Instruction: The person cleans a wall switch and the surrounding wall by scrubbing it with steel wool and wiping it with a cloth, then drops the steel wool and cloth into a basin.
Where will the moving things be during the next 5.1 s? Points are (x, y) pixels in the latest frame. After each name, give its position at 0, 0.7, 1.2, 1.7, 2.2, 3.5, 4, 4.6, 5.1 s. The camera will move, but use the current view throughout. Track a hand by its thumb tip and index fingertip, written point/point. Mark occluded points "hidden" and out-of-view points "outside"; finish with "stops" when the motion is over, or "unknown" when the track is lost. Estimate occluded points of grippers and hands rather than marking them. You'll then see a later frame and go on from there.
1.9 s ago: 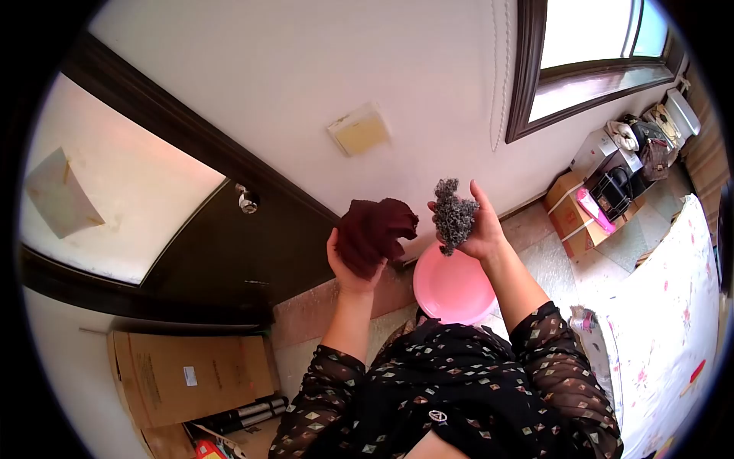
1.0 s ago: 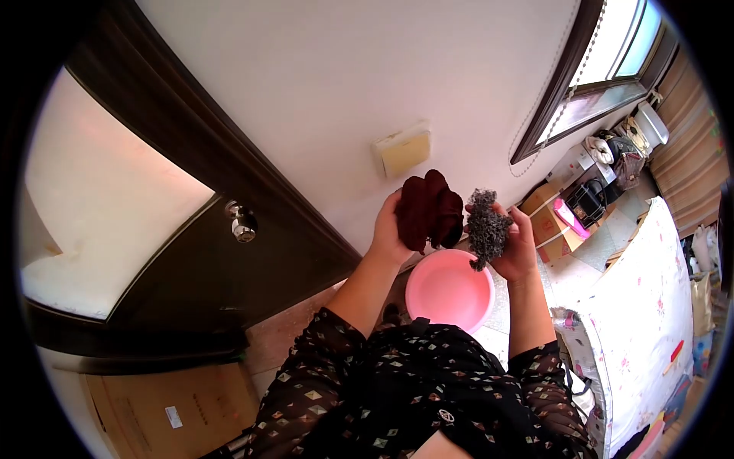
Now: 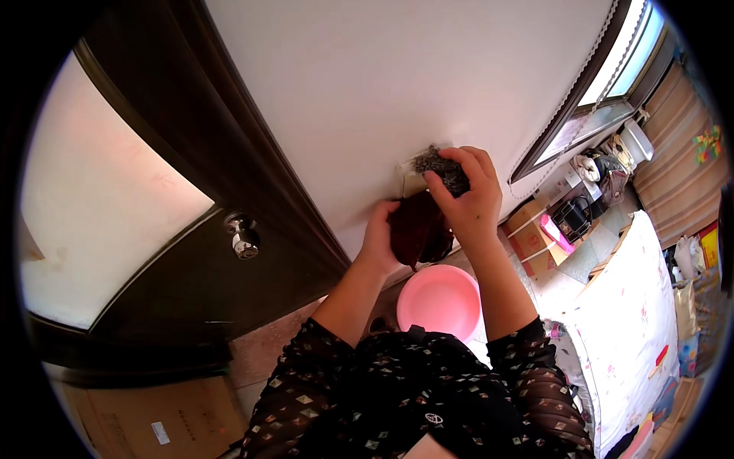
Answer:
steel wool scrubber: (443, 171) (434, 168) (435, 164) (417, 171) (417, 169) (430, 162) (451, 166) (411, 168) (415, 165)
right hand: (435, 176)/(448, 158) (431, 167)/(434, 159) (438, 161)/(439, 157) (421, 172)/(420, 167) (421, 170)/(418, 166) (434, 163)/(433, 159) (450, 164)/(452, 160) (420, 167)/(420, 162) (418, 170)/(416, 164)

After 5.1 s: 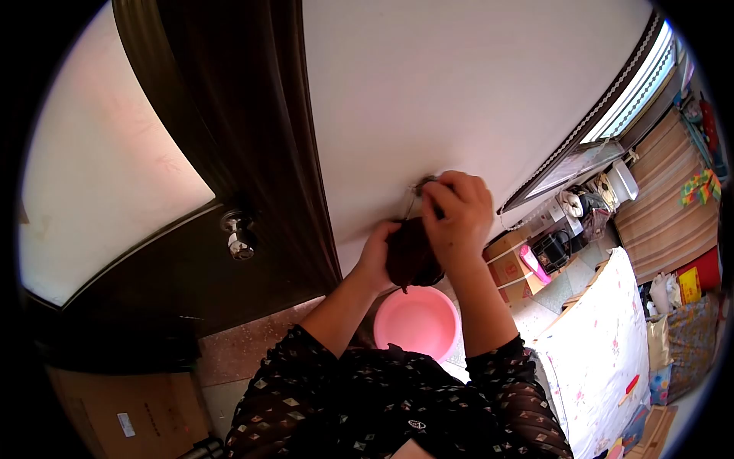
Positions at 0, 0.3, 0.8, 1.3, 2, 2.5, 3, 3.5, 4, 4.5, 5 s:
dark red cloth: (409, 255) (410, 256) (414, 253) (407, 257) (407, 257) (409, 256) (412, 255) (416, 254) (413, 259) (424, 261) (435, 242)
steel wool scrubber: (429, 190) (430, 190) (439, 191) (416, 198) (421, 196) (425, 196) (419, 196) (455, 216) (468, 253) (455, 305) (475, 258)
right hand: (430, 196)/(430, 190) (434, 195)/(436, 188) (440, 193)/(442, 186) (421, 204)/(421, 197) (424, 195)/(427, 189) (429, 193)/(431, 188) (424, 201)/(426, 196) (453, 218)/(456, 212) (476, 226)/(468, 222) (452, 267)/(436, 259) (486, 217)/(473, 203)

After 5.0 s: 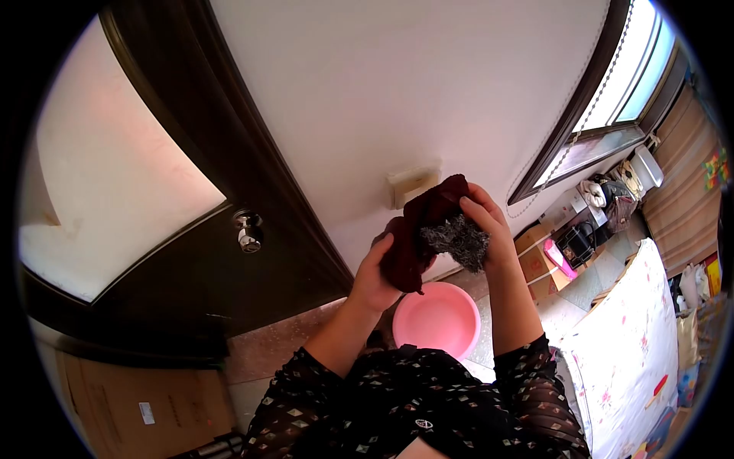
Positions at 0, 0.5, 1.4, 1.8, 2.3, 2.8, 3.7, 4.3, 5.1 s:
dark red cloth: (417, 227) (411, 231) (374, 258) (375, 276) (387, 267) (381, 269) (392, 268) (388, 277) (378, 278)
steel wool scrubber: (458, 241) (438, 211) (389, 240) (393, 269) (458, 285) (462, 282) (442, 305) (443, 301) (453, 292)
left hand: (387, 234)/(410, 221) (386, 231)/(410, 220) (356, 261)/(381, 255) (356, 283)/(380, 274) (343, 275)/(371, 259) (342, 265)/(375, 241) (360, 261)/(392, 243) (353, 265)/(387, 249) (340, 279)/(356, 259)
right hand: (465, 198)/(453, 187) (442, 166)/(433, 163) (383, 195)/(383, 189) (393, 226)/(388, 221) (449, 253)/(438, 241) (459, 251)/(452, 241) (437, 270)/(418, 277) (432, 267)/(418, 273) (453, 259)/(448, 263)

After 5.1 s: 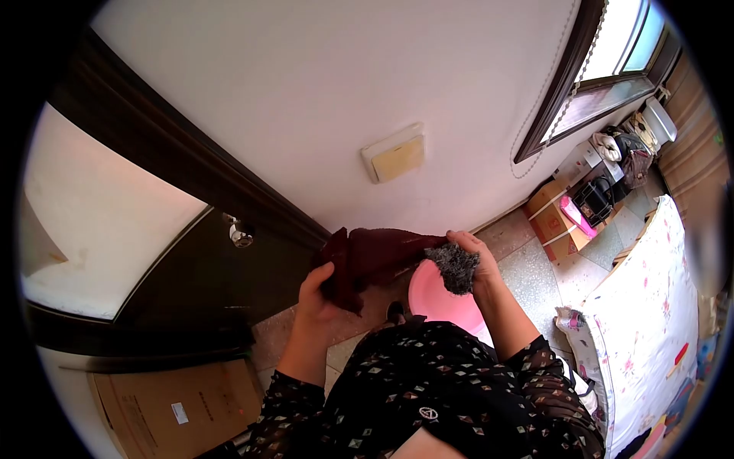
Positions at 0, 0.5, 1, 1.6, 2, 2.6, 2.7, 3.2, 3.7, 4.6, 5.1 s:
dark red cloth: (369, 259) (385, 251) (386, 229) (381, 209) (384, 205) (386, 206) (386, 209) (366, 215) (354, 243) (356, 236) (361, 253)
steel wool scrubber: (455, 267) (463, 277) (414, 257) (401, 229) (403, 219) (412, 212) (410, 215) (376, 231) (369, 245) (366, 235) (374, 252)
left hand: (326, 267)/(344, 242) (326, 263)/(344, 244) (361, 253)/(374, 225) (358, 222)/(380, 200) (359, 220)/(382, 198) (362, 215)/(383, 197) (366, 217)/(387, 201) (339, 234)/(363, 210) (337, 245)/(362, 223) (333, 242)/(357, 221) (345, 256)/(366, 239)
right hand: (451, 231)/(448, 236) (460, 246)/(451, 244) (423, 233)/(428, 216) (412, 187)/(417, 172) (412, 179)/(414, 161) (423, 174)/(424, 155) (424, 179)/(425, 158) (388, 192)/(388, 166) (373, 215)/(363, 190) (379, 202)/(367, 177) (382, 220)/(370, 198)

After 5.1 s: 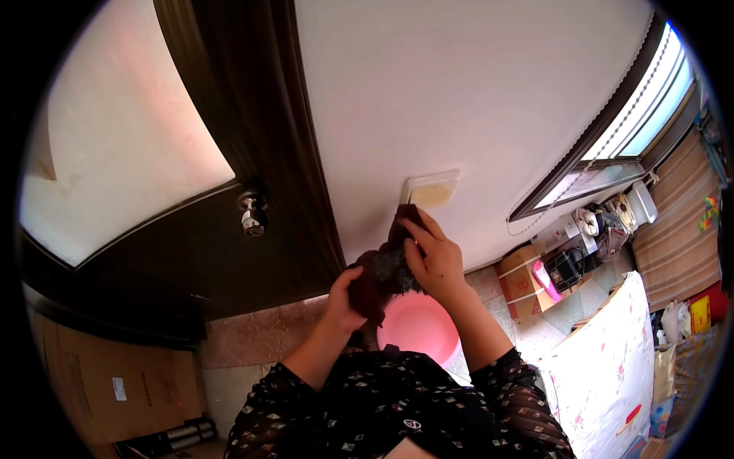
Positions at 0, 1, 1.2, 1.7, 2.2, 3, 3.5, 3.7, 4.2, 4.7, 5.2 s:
dark red cloth: (378, 270) (385, 269) (379, 274) (378, 273) (374, 267) (397, 275) (416, 265) (423, 262) (429, 251) (424, 256) (403, 285)
steel wool scrubber: (396, 271) (408, 269) (402, 277) (391, 270) (379, 264) (422, 271) (442, 269) (447, 261) (455, 241) (451, 248) (424, 278)
left hand: (360, 269)/(379, 258) (368, 266)/(385, 256) (364, 269)/(383, 260) (362, 263)/(382, 255) (351, 262)/(376, 254) (376, 266)/(396, 259) (390, 257)/(410, 252) (394, 253)/(410, 247) (389, 242)/(410, 234) (385, 248)/(414, 244) (386, 269)/(405, 268)
right hand: (410, 243)/(405, 222) (420, 244)/(417, 228) (414, 251)/(409, 237) (406, 250)/(404, 218) (395, 247)/(395, 214) (437, 251)/(444, 223) (459, 250)/(467, 218) (460, 239)/(468, 205) (463, 218)/(477, 181) (458, 220)/(473, 185) (434, 254)/(437, 228)

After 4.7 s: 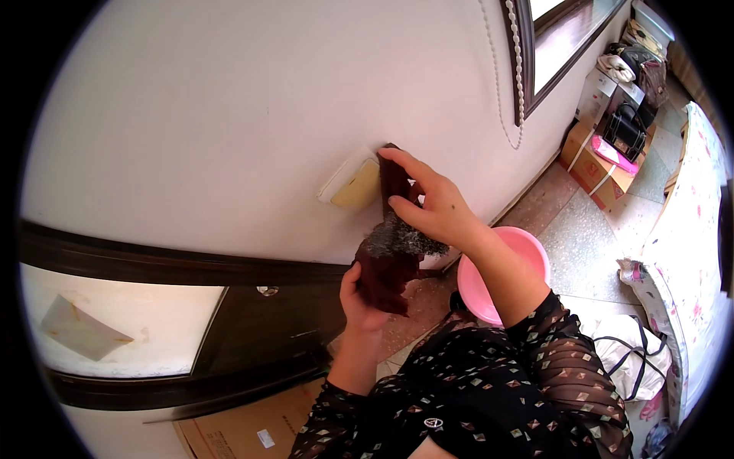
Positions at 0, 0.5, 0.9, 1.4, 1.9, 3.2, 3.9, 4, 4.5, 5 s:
dark red cloth: (384, 258) (400, 282) (394, 279) (374, 281) (399, 275) (372, 262) (365, 262) (366, 272) (360, 267) (368, 278)
steel wool scrubber: (403, 239) (421, 263) (453, 254) (445, 298) (471, 281) (399, 231) (391, 235) (391, 249) (383, 241) (397, 256)
left hand: (347, 267)/(383, 240) (371, 277)/(401, 260) (349, 281)/(371, 260) (324, 282)/(348, 258) (347, 283)/(369, 265) (345, 282)/(358, 256) (340, 285)/(352, 256) (340, 297)/(353, 269) (335, 290)/(349, 261) (341, 304)/(356, 276)
right hand: (397, 200)/(388, 150) (417, 235)/(411, 201) (441, 229)/(427, 221) (417, 279)/(401, 264) (454, 244)/(434, 253) (389, 197)/(385, 196) (385, 201)/(383, 197) (380, 215)/(376, 211) (379, 204)/(376, 200) (381, 225)/(379, 221)

